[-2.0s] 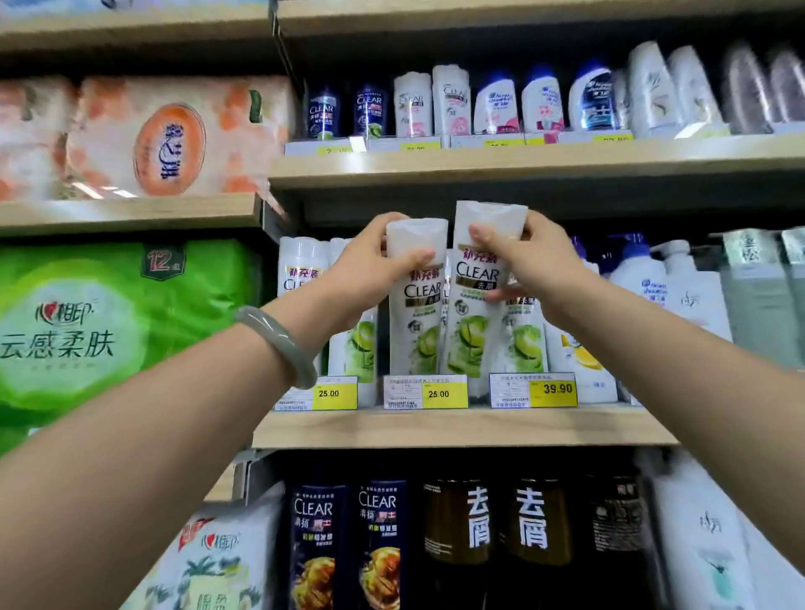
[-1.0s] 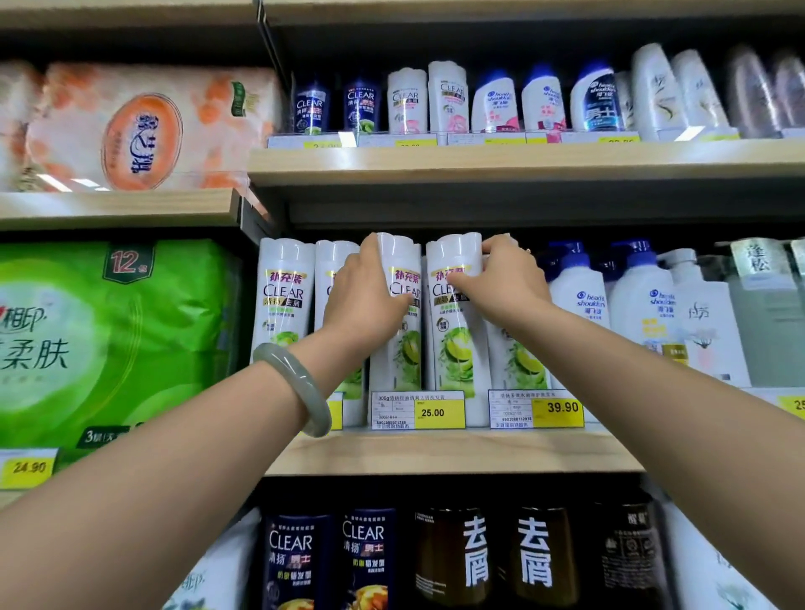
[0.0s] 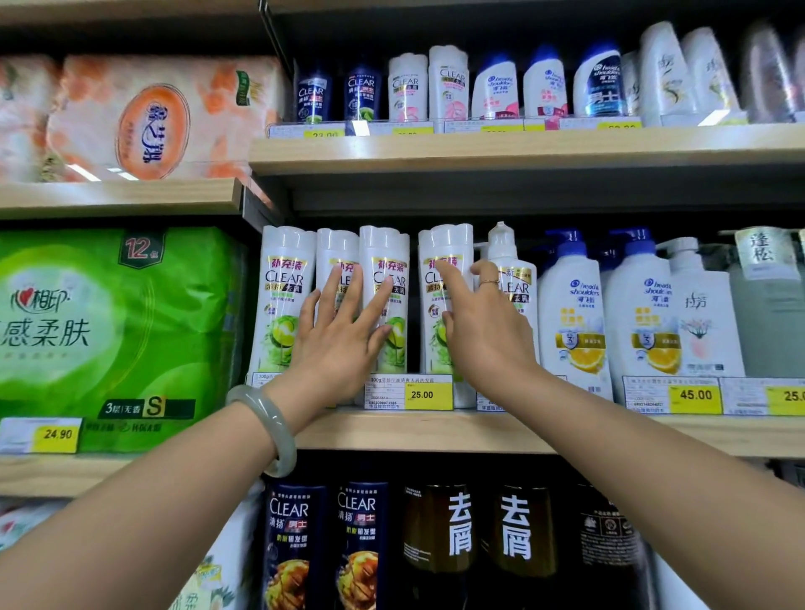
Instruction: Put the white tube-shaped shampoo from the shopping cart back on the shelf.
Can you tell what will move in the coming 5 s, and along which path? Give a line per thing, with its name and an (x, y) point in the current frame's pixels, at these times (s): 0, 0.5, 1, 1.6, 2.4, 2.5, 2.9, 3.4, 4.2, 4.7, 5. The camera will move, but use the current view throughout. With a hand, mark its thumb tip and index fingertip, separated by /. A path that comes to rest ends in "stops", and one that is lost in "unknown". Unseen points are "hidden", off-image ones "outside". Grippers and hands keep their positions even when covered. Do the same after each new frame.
white Clear shampoo bottle with lime label: (386, 314) (392, 315) (418, 320) stops
left hand: (388, 317)/(387, 269) (390, 319)/(390, 268) (397, 328)/(391, 274) (407, 352)/(413, 299) outside outside outside outside outside outside outside
right hand: (459, 318)/(442, 262) (425, 328)/(425, 295) (406, 360)/(408, 314) (417, 372)/(423, 318) outside outside outside outside outside outside outside

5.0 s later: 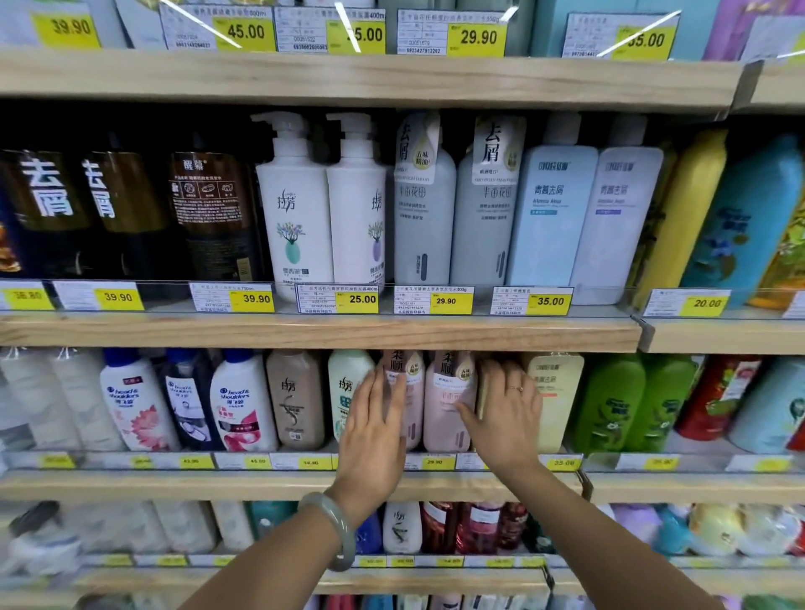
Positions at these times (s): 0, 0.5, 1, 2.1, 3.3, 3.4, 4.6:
left hand: (398, 444)/(397, 378) (417, 454)/(417, 383) (379, 449)/(376, 412) (415, 237)/(403, 216) (341, 206)/(309, 166) (349, 209)/(321, 172) (348, 231)/(344, 165)
right hand: (457, 409)/(484, 380) (452, 456)/(439, 427) (456, 461)/(433, 416) (446, 268)/(444, 238) (371, 236)/(368, 181) (368, 227)/(367, 182) (393, 272)/(397, 199)

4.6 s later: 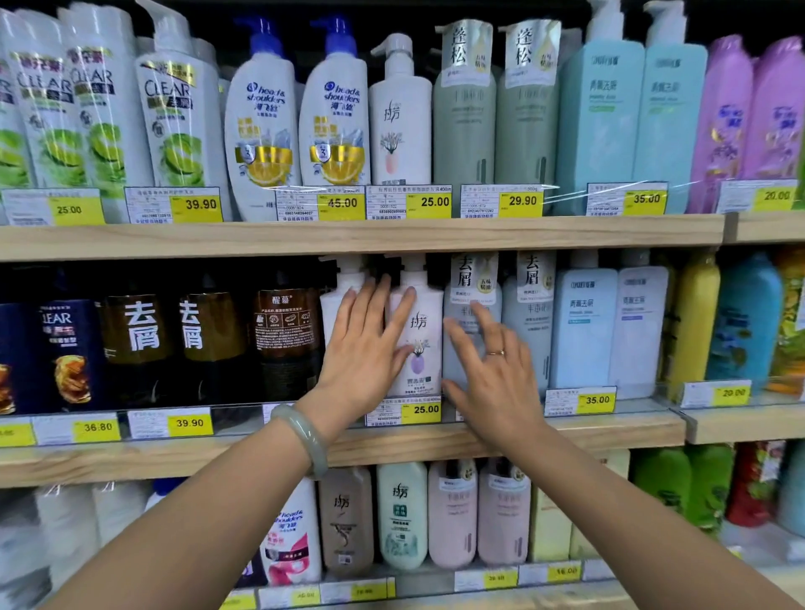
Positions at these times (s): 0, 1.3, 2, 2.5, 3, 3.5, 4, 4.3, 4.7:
yellow Rejoice shampoo bottle: (692, 323) (692, 323) (692, 323) (692, 318) (691, 322) (709, 323) (696, 323) stops
left hand: (410, 346)/(406, 291) (528, 398)/(524, 350) (710, 371)/(670, 334) (720, 343)/(673, 350) (712, 345)/(667, 339) (745, 376)/(716, 321) (734, 372)/(688, 325) (715, 346)/(671, 314) (722, 339)/(677, 321)
right hand: (449, 381)/(453, 317) (571, 412)/(560, 372) (754, 382)/(767, 347) (765, 325)/(784, 316) (750, 322)/(774, 333) (760, 327)/(761, 321) (758, 356)/(769, 325) (747, 342)/(773, 309) (739, 340)/(763, 324)

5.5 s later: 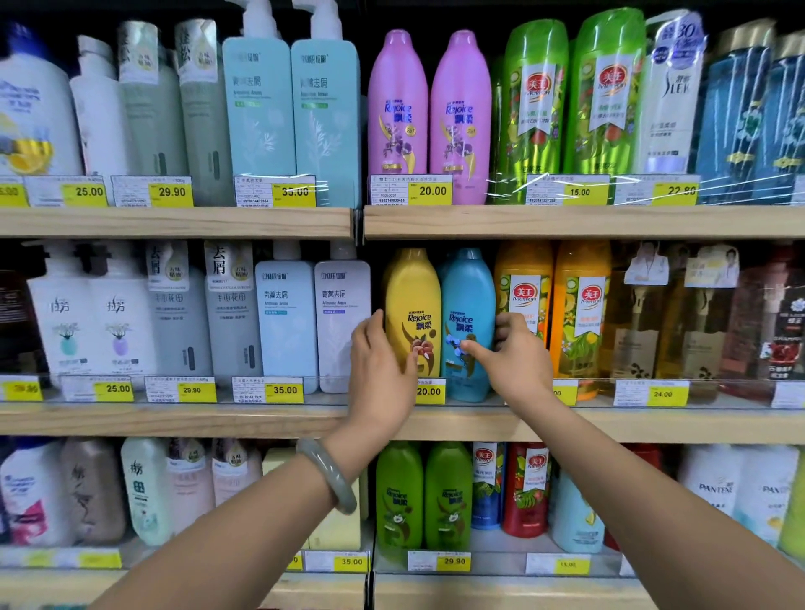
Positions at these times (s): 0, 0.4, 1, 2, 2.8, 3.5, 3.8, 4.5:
left hand: (413, 349)/(380, 310) (420, 374)/(405, 316) (401, 374)/(395, 322) (416, 379)/(390, 320) (419, 388)/(408, 334) (400, 425)/(395, 393) (402, 533)/(407, 536) (410, 534)/(420, 529)
right hand: (463, 337)/(492, 322) (451, 338)/(470, 326) (467, 339)/(477, 315) (431, 343)/(478, 324) (430, 375)/(445, 375) (437, 420)/(447, 419) (450, 525)/(442, 531) (452, 542)/(435, 541)

